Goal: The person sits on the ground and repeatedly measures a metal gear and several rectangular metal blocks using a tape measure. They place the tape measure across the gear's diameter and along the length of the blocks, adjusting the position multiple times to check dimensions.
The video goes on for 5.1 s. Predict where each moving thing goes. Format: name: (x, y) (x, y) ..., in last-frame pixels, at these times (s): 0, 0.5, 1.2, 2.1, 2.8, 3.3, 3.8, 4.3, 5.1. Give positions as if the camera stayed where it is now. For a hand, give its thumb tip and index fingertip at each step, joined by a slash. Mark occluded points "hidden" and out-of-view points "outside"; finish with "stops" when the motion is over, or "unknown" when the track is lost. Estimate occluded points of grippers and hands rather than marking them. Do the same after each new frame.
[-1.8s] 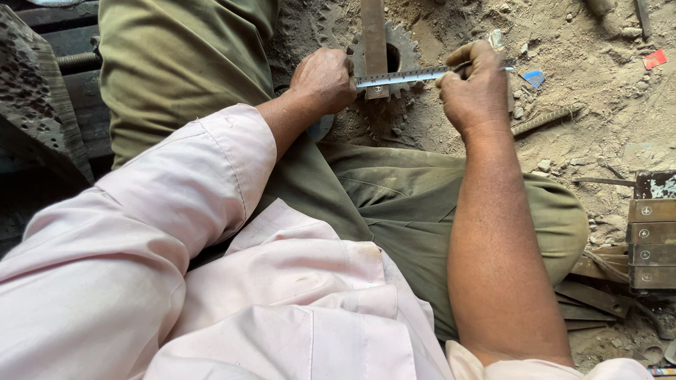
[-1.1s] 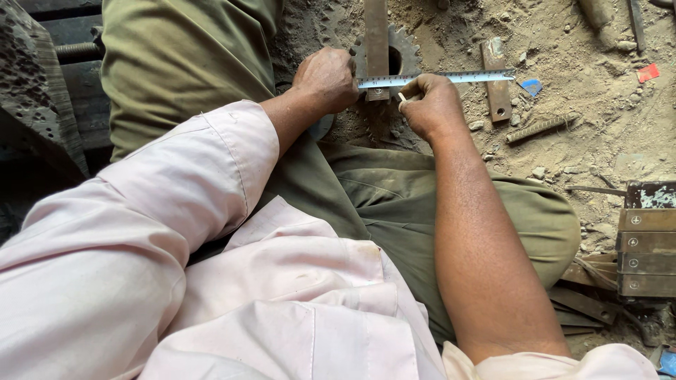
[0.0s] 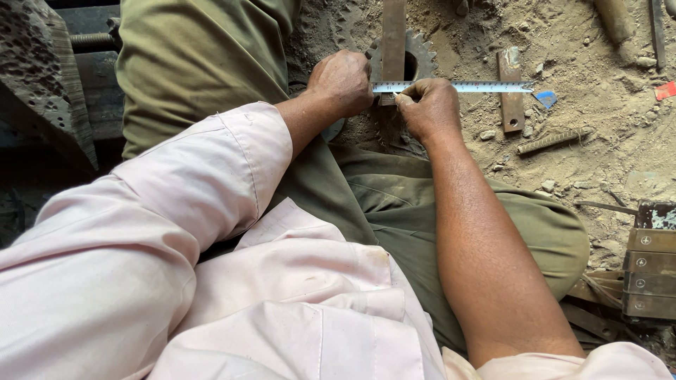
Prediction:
red tape measure: (397, 87) (398, 88) (397, 89) (396, 18) (366, 66) (363, 70) (380, 72) (400, 83) (395, 82)
rusty flat metal bar: (393, 50) (393, 50) (393, 50) (393, 50) (528, 97) outside outside hidden hidden
rusty flat metal bar: hidden hidden hidden hidden outside outside outside outside (484, 32)
left hand: (361, 86)/(359, 84) (363, 86)/(362, 89) (361, 88)/(362, 88) (370, 28)/(363, 23) (390, 32)/(378, 8) (390, 41)/(379, 26) (397, 44)/(390, 31) (429, 80)/(418, 67) (396, 44)/(402, 37)
right hand: (397, 99)/(400, 99) (399, 101)/(401, 102) (399, 105)/(401, 106) (457, 83)/(455, 74) (505, 100)/(500, 116) outside (660, 238)/outside (581, 47)/(610, 38) (475, 44)/(487, 47)

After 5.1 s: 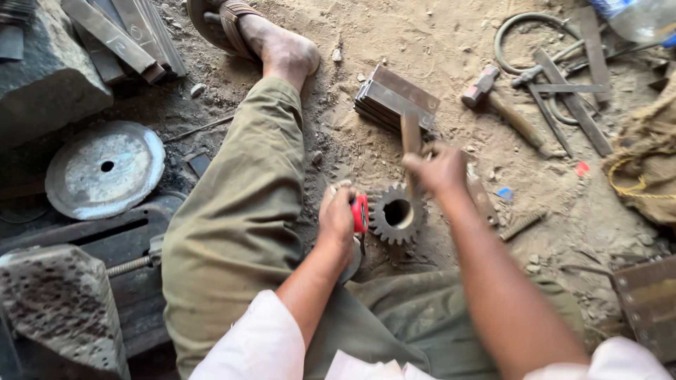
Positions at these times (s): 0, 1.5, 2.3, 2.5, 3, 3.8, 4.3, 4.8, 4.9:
red tape measure: (360, 214) (429, 227) (420, 240) (417, 236) (405, 232) stops
rusty flat metal bar: (412, 153) (394, 201) stops
left hand: (350, 189)/(353, 179) (364, 245)/(363, 234) (360, 229)/(378, 227) (358, 228)/(378, 226) (359, 232)/(374, 227) (366, 230)/(382, 227) stops
right hand: (409, 163)/(419, 161) (519, 197)/(509, 206) (527, 222)/(534, 218) (458, 232)/(470, 216) (422, 240)/(426, 236) stops

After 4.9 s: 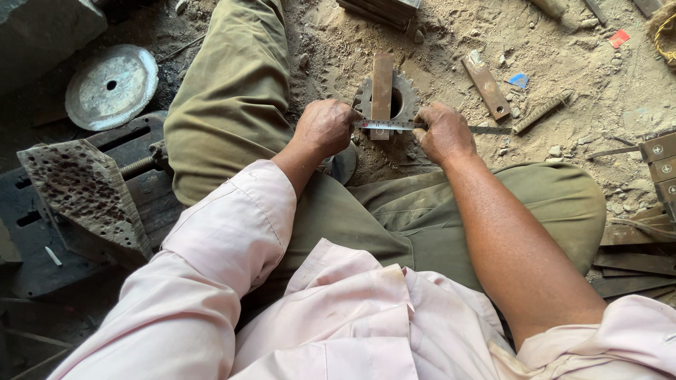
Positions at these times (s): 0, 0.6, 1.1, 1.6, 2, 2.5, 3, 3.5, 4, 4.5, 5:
red tape measure: (391, 126) (391, 124) (391, 124) (391, 126) (378, 124) (376, 124) (382, 125) (380, 125) (373, 125) stops
small white chalk piece: hidden hidden hidden (415, 108) (386, 131) (386, 130) (403, 123) (397, 128) (380, 131) stops
right hand: (412, 135)/(417, 127) (412, 136)/(417, 128) (411, 135)/(416, 127) (417, 117)/(418, 110) (389, 138)/(391, 133) (389, 137)/(391, 132) (405, 130)/(407, 127) (398, 133)/(401, 128) (383, 138)/(385, 134) stops

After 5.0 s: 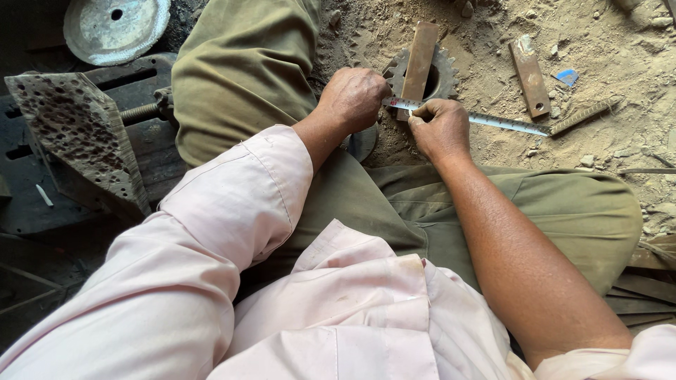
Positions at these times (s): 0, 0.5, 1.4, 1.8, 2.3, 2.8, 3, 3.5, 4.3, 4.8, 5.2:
red tape measure: (406, 103) (405, 103) outside (449, 12) (457, 69) (459, 74) (460, 73) (461, 72) (461, 70) (454, 67) (443, 63)
small white chalk piece: (411, 113) (409, 114) hidden hidden hidden hidden hidden hidden (533, 50) (489, 62) (452, 76)
rusty flat metal bar: (418, 71) (418, 71) (418, 66) (402, 79) (408, 73) stops
left hand: (368, 99)/(384, 99) (368, 99)/(384, 98) (378, 38)/(381, 20) (374, 47)/(376, 35) (398, 47)/(406, 44) (397, 47)/(407, 48) (397, 49)/(409, 47) (400, 46)/(414, 44) (399, 45)/(413, 43) (395, 45)/(409, 42) (395, 46)/(406, 44)
right hand: (411, 119)/(413, 118) (413, 122)/(411, 119) (399, 100)/(424, 92) (426, 103)/(427, 79) (506, 109)/(516, 99) (500, 74)/(507, 67) (507, 69)/(515, 62) (522, 60)/(519, 58) (525, 64)/(539, 39) (484, 74)/(490, 66) (449, 84)/(456, 82)

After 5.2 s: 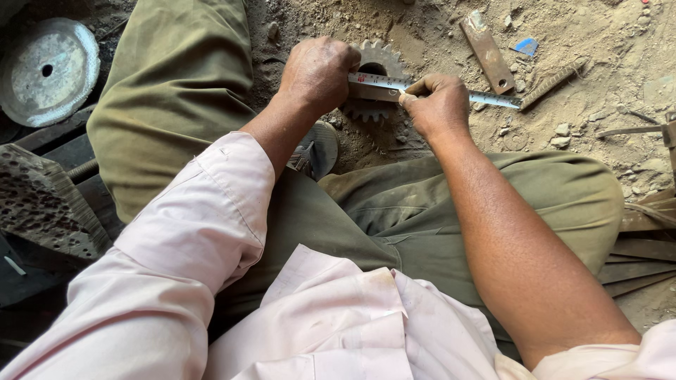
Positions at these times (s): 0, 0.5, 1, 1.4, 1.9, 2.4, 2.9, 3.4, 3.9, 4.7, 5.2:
red tape measure: (389, 82) (385, 82) (385, 82) (384, 82) (384, 83) (393, 84) (307, 3) (296, 54) (291, 44) (308, 41) (331, 33)
small white chalk piece: (401, 92) (399, 92) (397, 92) (397, 93) (396, 95) (443, 63) hidden hidden hidden hidden hidden
rusty flat metal bar: (361, 92) (361, 92) (361, 92) (361, 92) (361, 92) (361, 92) (362, 99) (365, 95) (668, 145) hidden hidden
left hand: (339, 75)/(350, 71) (342, 76)/(352, 69) (342, 74)/(354, 66) (342, 73)/(355, 65) (343, 74)/(354, 65) (339, 69)/(351, 64) (298, 26)/(295, 19) (293, 97)/(286, 83) (288, 102)/(283, 92) (295, 106)/(289, 95) (318, 97)/(309, 84)
right hand: (401, 99)/(407, 97) (398, 99)/(402, 97) (397, 99)/(402, 98) (399, 99)/(402, 101) (397, 101)/(402, 102) (447, 71)/(451, 63) (378, 122)/(393, 81) (379, 116)/(395, 101) (665, 152)/(659, 166) outside outside

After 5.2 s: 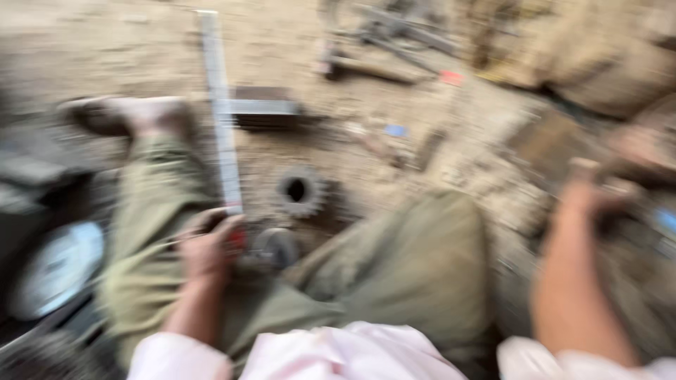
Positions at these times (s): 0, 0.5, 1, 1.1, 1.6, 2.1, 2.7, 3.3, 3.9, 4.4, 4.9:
red tape measure: (228, 169) (213, 142) (201, 133) (200, 132) (200, 131) (294, 193) (307, 205) (299, 202) stops
grey flat metal bar: (262, 107) (262, 107) (242, 94) (243, 94) (263, 150) (269, 196) stops
left hand: (233, 217)/(224, 209) (225, 203)/(220, 202) (215, 194)/(210, 193) (214, 194)/(209, 191) (216, 196)/(211, 194) (247, 223)/(256, 209) (262, 227)/(274, 216) (259, 225)/(274, 213) (257, 227)/(275, 213) (260, 226)/(268, 217) (259, 228)/(273, 213)
right hand: (572, 160)/(600, 167) (274, 115)/(277, 84) (260, 112)/(255, 91) (261, 111)/(259, 96) (269, 164)/(285, 147) (338, 191)/(353, 182) (319, 196)/(317, 188) stops

